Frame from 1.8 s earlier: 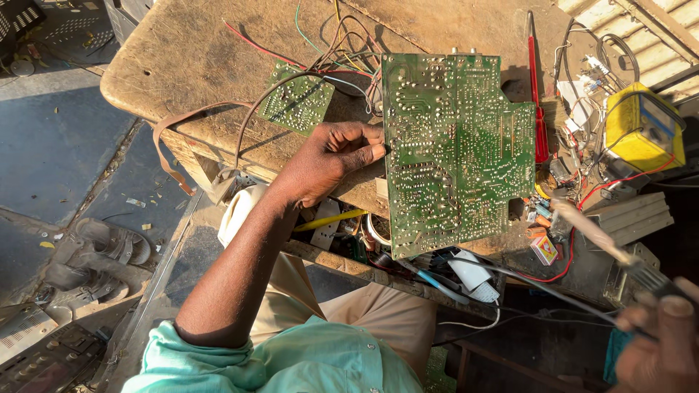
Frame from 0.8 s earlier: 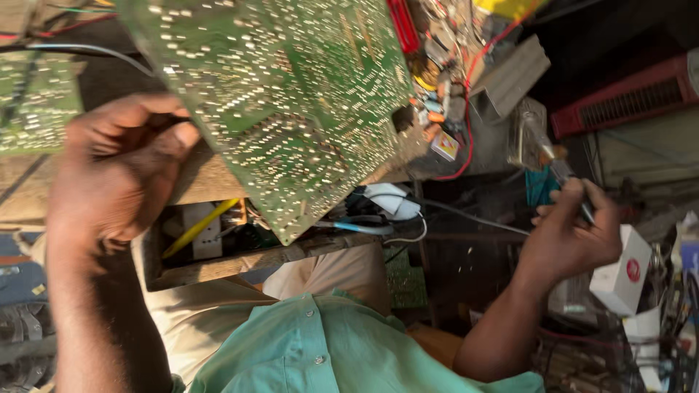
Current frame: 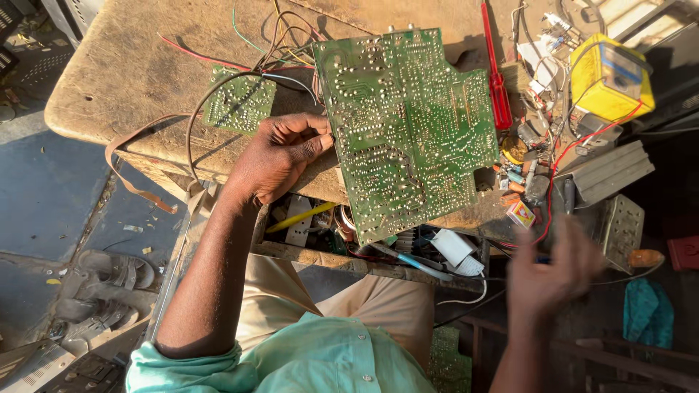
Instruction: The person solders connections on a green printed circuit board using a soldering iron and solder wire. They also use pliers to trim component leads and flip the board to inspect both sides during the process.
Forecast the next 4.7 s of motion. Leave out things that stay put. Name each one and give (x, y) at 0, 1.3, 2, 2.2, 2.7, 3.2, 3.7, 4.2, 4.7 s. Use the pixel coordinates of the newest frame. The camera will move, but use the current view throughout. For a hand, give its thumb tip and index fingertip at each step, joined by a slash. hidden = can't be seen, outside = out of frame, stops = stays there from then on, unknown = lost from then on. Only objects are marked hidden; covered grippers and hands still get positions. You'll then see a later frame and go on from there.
large green circuit board: (402, 133) (478, 15) outside outside outside (460, 79) (419, 140) (427, 148) (426, 140)
left hand: (328, 139)/(337, 131) (412, 70)/(391, 59) (412, 14)/(397, 18) (412, 20)/(399, 21) (414, 16)/(425, 39) (398, 68)/(410, 78) (387, 129)/(387, 119) (397, 154)/(398, 139) (391, 152)/(392, 133)
right hand: (524, 231)/(555, 221) outside/(571, 10) outside outside outside (539, 110)/(541, 92) (434, 221)/(446, 207) (449, 242)/(447, 230) (481, 256)/(497, 236)

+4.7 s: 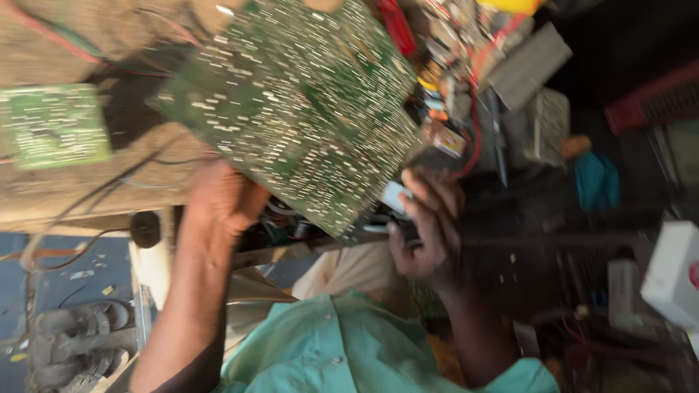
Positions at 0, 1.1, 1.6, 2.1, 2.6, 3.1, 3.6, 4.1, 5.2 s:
large green circuit board: (300, 109) (303, 128) (308, 126) (309, 125) (310, 124) (311, 124) (310, 125) (313, 129) (308, 126)
soldering iron: (497, 133) (563, 169) (435, 152) (416, 139) (413, 150) (394, 169) (393, 169) (393, 175) (402, 171)
left hand: (263, 138)/(257, 114) (271, 151)/(264, 122) (278, 153)/(273, 125) (281, 154)/(278, 127) (281, 153)/(278, 128) (282, 154)/(279, 130) (282, 155)/(278, 130) (281, 159)/(279, 136) (280, 153)/(273, 130)
right hand: (399, 218)/(406, 194) (585, 211)/(587, 191) (480, 157)/(481, 152) (453, 134)/(450, 137) (440, 148)/(433, 144) (421, 181)/(418, 167) (414, 181)/(414, 167) (411, 186)/(410, 172) (433, 180)/(426, 168)

